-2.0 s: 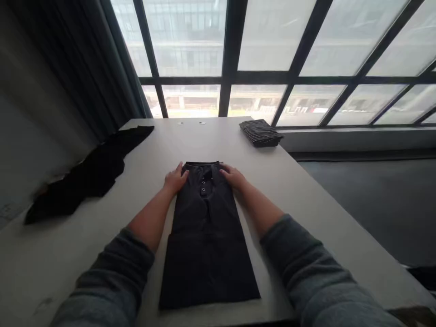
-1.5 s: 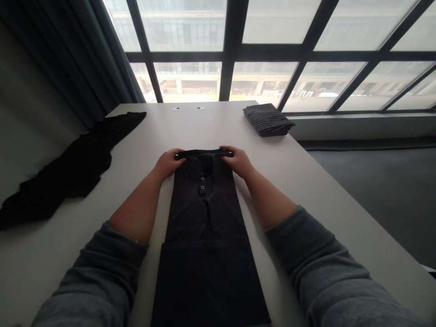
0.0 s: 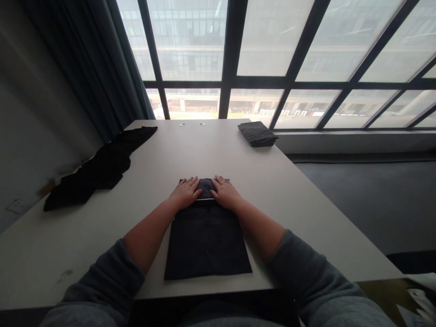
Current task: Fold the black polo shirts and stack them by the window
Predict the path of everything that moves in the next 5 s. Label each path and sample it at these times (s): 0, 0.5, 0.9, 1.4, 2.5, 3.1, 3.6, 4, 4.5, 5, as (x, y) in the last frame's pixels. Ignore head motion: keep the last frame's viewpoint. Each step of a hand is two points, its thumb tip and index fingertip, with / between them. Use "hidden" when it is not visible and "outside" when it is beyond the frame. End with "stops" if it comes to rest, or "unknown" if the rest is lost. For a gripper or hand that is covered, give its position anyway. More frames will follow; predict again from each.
dark navy polo shirt: (207, 227) (208, 226) (205, 226) (208, 259) (209, 232) (209, 232) (205, 217) (210, 188) (247, 108) (258, 130)
left hand: (201, 189)/(200, 180) (195, 188)/(194, 178) (180, 281)/(194, 247) (163, 307)/(187, 297) (209, 219)/(208, 202) (206, 207)/(202, 206) (195, 195)/(192, 198) (184, 191)/(186, 196) (186, 196)/(187, 199) (186, 198)/(187, 199)
right hand: (211, 190)/(212, 179) (213, 186)/(219, 175) (231, 274)/(218, 238) (259, 304)/(240, 299) (211, 219)/(210, 201) (220, 211)/(221, 201) (222, 199)/(214, 178) (218, 167)/(206, 168) (255, 114)/(259, 107) (266, 136)/(273, 134)

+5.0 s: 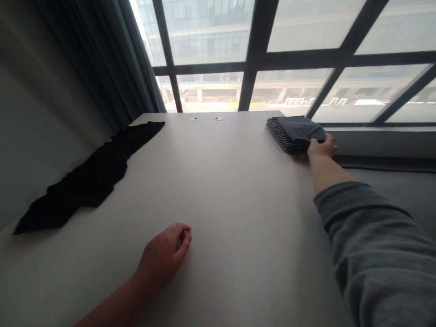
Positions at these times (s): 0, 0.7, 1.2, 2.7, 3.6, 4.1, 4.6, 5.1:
black polo shirt with striped sleeve: (95, 173) (101, 170) (122, 144) (207, 206) (208, 217) (208, 209) (209, 223) (207, 223)
left hand: (187, 235)/(189, 233) (92, 199)/(96, 190) (101, 130)/(112, 113) (164, 247)/(171, 244) (176, 290)/(177, 268) (169, 262)/(182, 243) (171, 281)/(175, 246) (187, 303)/(186, 285)
right hand: (313, 139)/(324, 134) (272, 232)/(265, 222) (278, 235)/(271, 223) (258, 262)/(250, 250) (260, 261)/(246, 254) (251, 263)/(239, 246) outside/(224, 263) (248, 304)/(254, 294)

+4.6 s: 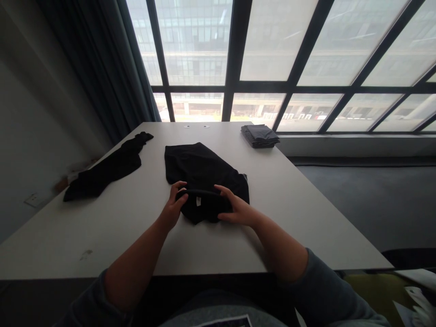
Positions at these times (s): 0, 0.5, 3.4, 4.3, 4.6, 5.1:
black polo shirt with striped sleeve: (205, 177) (204, 177) (215, 218) (209, 212) stops
left hand: (189, 195)/(188, 186) (197, 206)/(195, 203) (157, 158)/(153, 158) (192, 159)/(188, 154) (192, 157)/(187, 153) (162, 163)/(154, 161)
right hand: (220, 214)/(214, 187) (225, 199)/(229, 203) unknown

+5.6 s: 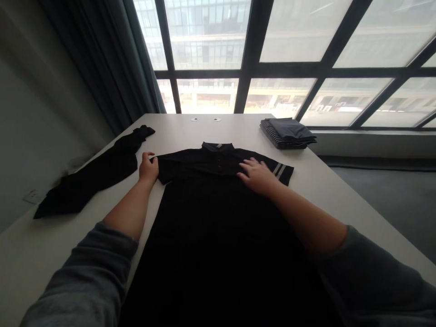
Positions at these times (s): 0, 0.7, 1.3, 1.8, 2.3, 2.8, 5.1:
black polo shirt with striped sleeve: (219, 227) (216, 237) (210, 229) (219, 224) (231, 227) (237, 230) (204, 235)
left hand: (156, 159)/(153, 155) (174, 148)/(168, 137) (189, 167)/(188, 160) (187, 168)/(185, 160) (256, 183)/(254, 172) (277, 191)/(272, 181) (123, 309)/(131, 306)
right hand: (239, 174)/(240, 165) (156, 196)/(168, 180) (172, 208)/(175, 202) (278, 177)/(279, 170) (282, 173)/(280, 169) (274, 154)/(266, 149) (169, 167)/(175, 162)

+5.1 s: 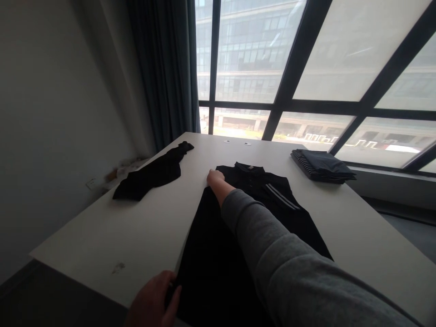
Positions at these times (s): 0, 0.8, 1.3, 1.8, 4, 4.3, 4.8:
black polo shirt with striped sleeve: (235, 245) (269, 254) (260, 241) (253, 235) (248, 237) stops
left hand: (173, 284)/(177, 285) outside (235, 299)/(245, 265) (230, 291)/(238, 258) (249, 319)/(254, 318) outside/(264, 324) outside/(250, 292)
right hand: (206, 179)/(210, 175) (250, 177)/(248, 177) (233, 177)/(235, 172) (233, 169)/(234, 165) (250, 174)/(253, 169) (251, 174)/(252, 169) (252, 248)/(240, 227)

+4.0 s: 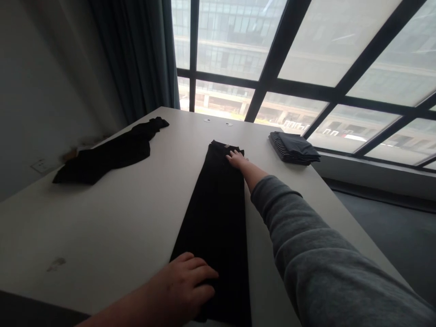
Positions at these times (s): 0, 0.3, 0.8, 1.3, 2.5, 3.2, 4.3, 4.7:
black polo shirt with striped sleeve: (218, 216) (218, 215) (218, 214) (218, 216) (223, 218) (222, 219) (225, 220) (227, 243)
left hand: (207, 294)/(211, 293) (206, 315)/(219, 298) (198, 304)/(211, 270) (184, 307)/(195, 292) (206, 307)/(212, 304) (201, 301)/(217, 265) (178, 280)/(192, 276) (172, 320)/(184, 316)
right hand: (227, 154)/(231, 150) (227, 154)/(230, 150) (219, 227)/(209, 208) (234, 322)/(229, 304) (234, 310)/(227, 306) (215, 193)/(219, 178) (271, 298)/(247, 272) outside

